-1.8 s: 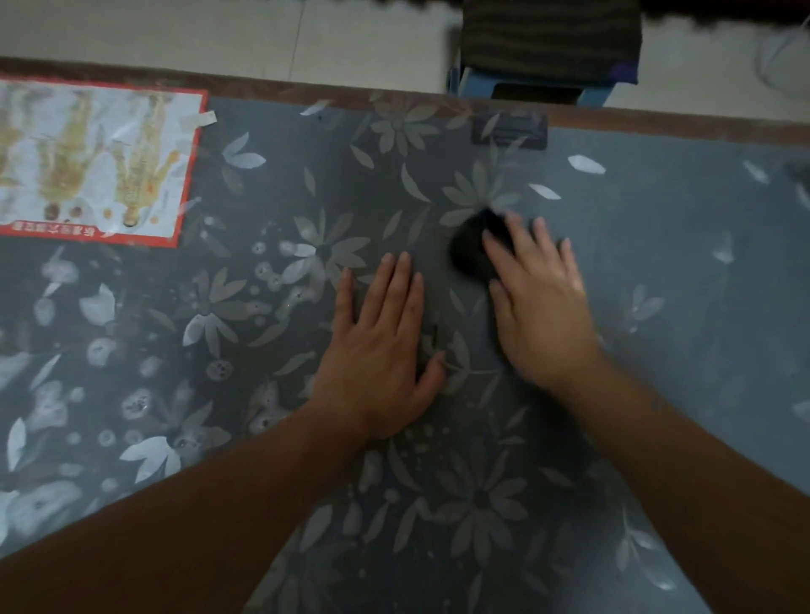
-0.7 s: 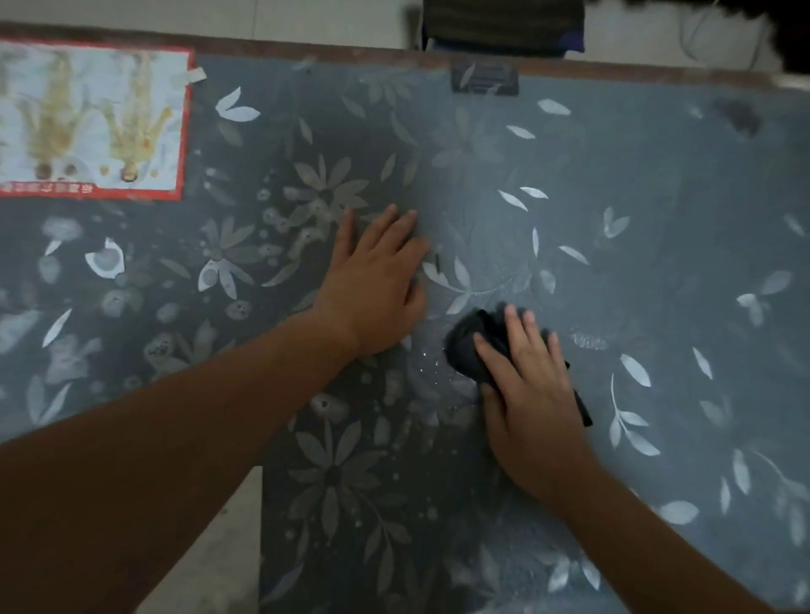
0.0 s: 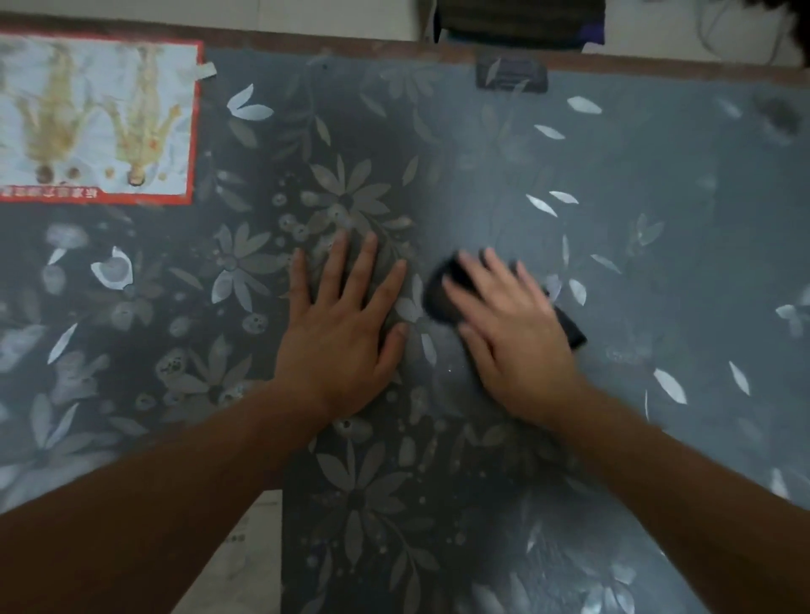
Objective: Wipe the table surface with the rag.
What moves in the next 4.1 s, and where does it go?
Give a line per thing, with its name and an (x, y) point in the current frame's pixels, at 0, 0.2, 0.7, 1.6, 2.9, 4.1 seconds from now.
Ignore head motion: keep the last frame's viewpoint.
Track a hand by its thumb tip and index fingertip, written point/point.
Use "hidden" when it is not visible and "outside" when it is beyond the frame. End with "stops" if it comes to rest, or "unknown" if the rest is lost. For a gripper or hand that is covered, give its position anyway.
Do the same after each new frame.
dark gray and yellow rag: (478, 295) (485, 211) (448, 118) (509, 386) (549, 501) (466, 411)
left hand: (402, 320)/(395, 259) (402, 317)/(397, 257) (399, 317)/(395, 256) (394, 316)/(388, 261) (370, 419)/(368, 355) (326, 452)/(335, 386)
right hand: (467, 318)/(450, 275) (473, 217)/(462, 179) (432, 121)/(424, 80) (497, 399)/(501, 347) (537, 526)/(556, 469) (451, 430)/(478, 377)

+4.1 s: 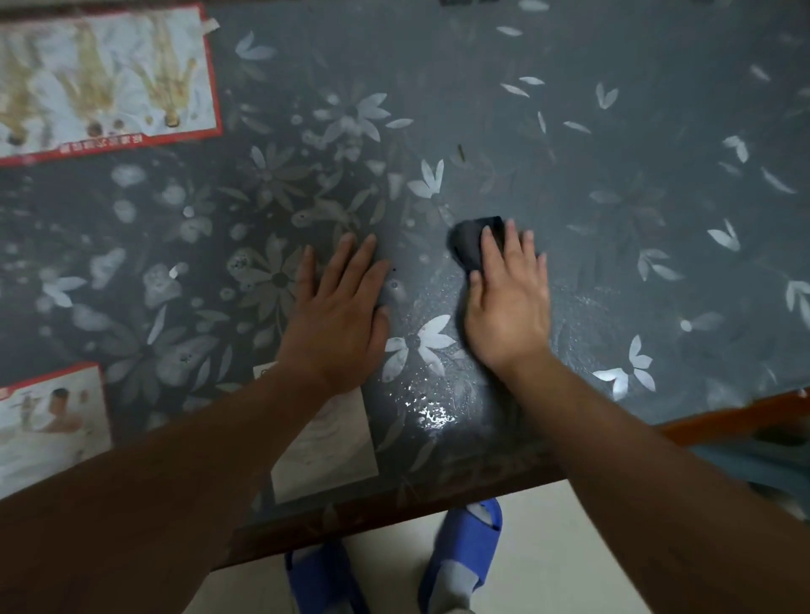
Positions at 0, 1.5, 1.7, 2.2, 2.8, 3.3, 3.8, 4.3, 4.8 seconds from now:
dark gray and yellow rag: (487, 257) (448, 354) (420, 366) (411, 316) (471, 175) (417, 208) (410, 208) (387, 83) outside
left hand: (381, 307)/(376, 262) (331, 340)/(322, 284) (332, 339)/(323, 285) (327, 337)/(321, 282) (336, 296)/(307, 243) (343, 284)/(309, 236) (335, 167)/(311, 117) (336, 173)/(312, 121) (334, 175)/(309, 119)
right hand: (478, 273)/(491, 230) (441, 327)/(463, 322) (416, 393)/(422, 342) (402, 343)/(390, 294) (459, 188)/(456, 148) (412, 235)/(390, 199) (421, 235)/(384, 196) (388, 103)/(370, 71) (355, 15)/outside

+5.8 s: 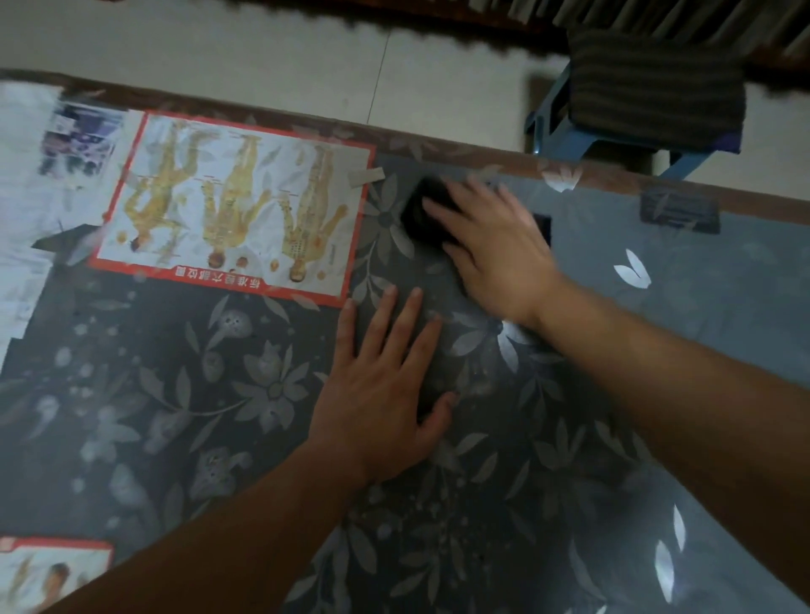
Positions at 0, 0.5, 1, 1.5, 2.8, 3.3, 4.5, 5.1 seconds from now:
dark gray and yellow rag: (453, 219) (499, 344) (500, 325) (512, 338) (400, 330) (389, 336) (378, 176) (380, 315)
left hand: (449, 390)/(428, 315) (440, 383)/(412, 305) (432, 383)/(413, 307) (403, 389)/(416, 334) (334, 423)/(328, 336) (332, 424)/(326, 337) (331, 418)/(316, 331) (326, 408)/(312, 325)
right hand: (450, 238)/(432, 194) (500, 375)/(469, 324) (504, 354)/(479, 304) (498, 358)/(498, 304) (391, 356)/(380, 303) (380, 366)/(366, 314) (364, 193)/(351, 148) (379, 342)/(351, 299)

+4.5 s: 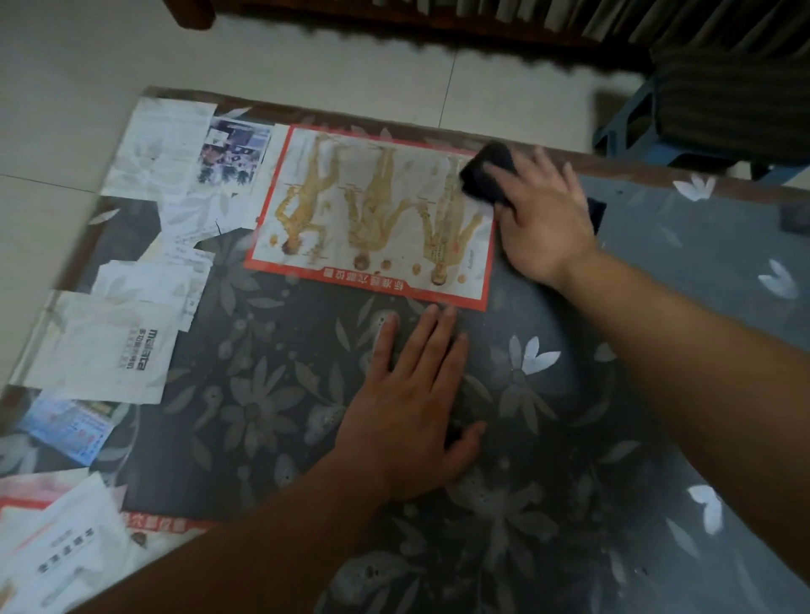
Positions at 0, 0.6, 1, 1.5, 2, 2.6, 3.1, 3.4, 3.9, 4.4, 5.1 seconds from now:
dark gray and yellow rag: (513, 186) (527, 320) (543, 424) (601, 426) (664, 459) (667, 581) outside (551, 522) (516, 346) (509, 382) (426, 377)
left hand: (477, 420)/(456, 334) (475, 409)/(455, 327) (485, 414)/(454, 334) (480, 409)/(457, 330) (480, 414)/(469, 350) (476, 420)/(465, 366) (392, 524)/(404, 445) (392, 515)/(405, 444) (385, 518)/(383, 434) stops
right hand: (499, 202)/(485, 160) (526, 346)/(493, 304) (540, 460)/(507, 402) (601, 461)/(586, 399) (641, 480)/(648, 421) (638, 597)/(661, 530) outside/(596, 574) (525, 548)/(536, 476) (504, 364)/(505, 311) (497, 405)/(492, 349) (432, 412)/(400, 359)

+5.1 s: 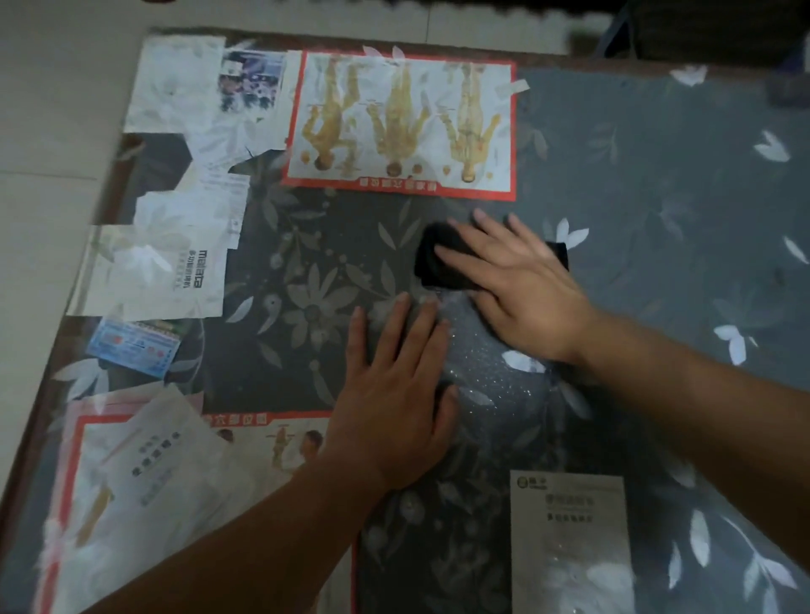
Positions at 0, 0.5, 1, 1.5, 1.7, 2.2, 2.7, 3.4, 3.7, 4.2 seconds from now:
dark gray and yellow rag: (471, 260) (467, 236) (418, 209) (447, 111) (394, 126) (448, 70) (458, 140) (522, 250) (480, 354) (499, 358)
left hand: (452, 385)/(439, 321) (453, 386)/(438, 324) (334, 271)/(337, 232) (319, 238)/(312, 185) (317, 238)/(312, 185) (317, 239)/(314, 186) (314, 237)/(311, 185) (320, 242)/(318, 194) (323, 249)/(316, 213) (338, 385)/(328, 323)
right hand: (479, 291)/(443, 248) (475, 258)/(445, 222) (416, 238)/(397, 197) (426, 124)/(443, 86) (389, 146)/(387, 106) (433, 86)/(441, 49) (450, 160)/(450, 117) (518, 277)/(511, 229) (462, 382)/(456, 327) (492, 373)/(485, 324)

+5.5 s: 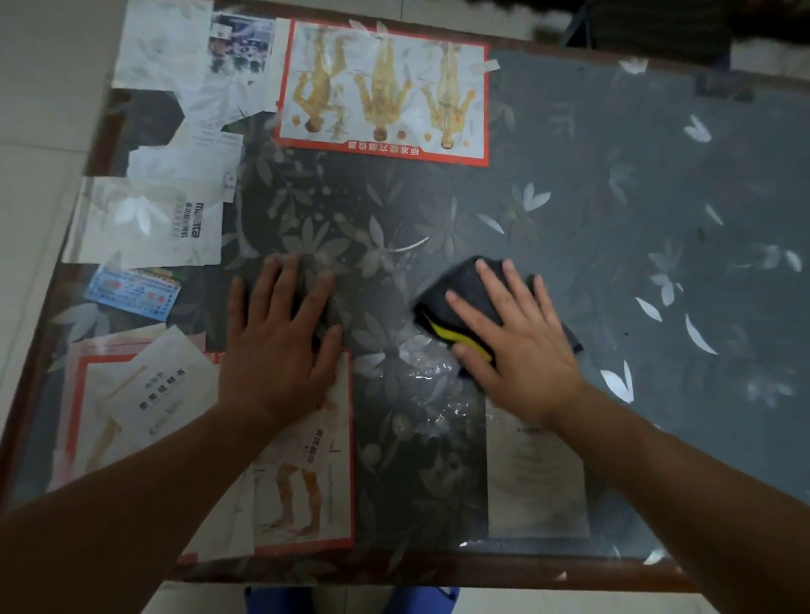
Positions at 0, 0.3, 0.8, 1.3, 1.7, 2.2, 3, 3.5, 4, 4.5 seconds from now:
dark gray and yellow rag: (483, 317) (404, 287) (461, 357) (537, 375) (425, 375) (430, 394) (514, 474) (377, 495) (350, 450) (390, 341)
left hand: (332, 324)/(321, 270) (331, 322)/(320, 270) (320, 321)/(316, 271) (325, 323)/(318, 274) (323, 329)/(324, 293) (319, 336)/(328, 312) (318, 437)/(322, 374) (305, 432)/(324, 383) (238, 379)/(247, 314) (229, 376)/(232, 314)
right hand: (457, 341)/(452, 292) (392, 304)/(379, 269) (443, 382)/(426, 343) (523, 389)/(527, 345) (398, 386)/(405, 338) (401, 416)/(405, 365) (479, 481)/(495, 430) (345, 514)/(360, 458) (323, 472)/(338, 417) (370, 355)/(384, 310)

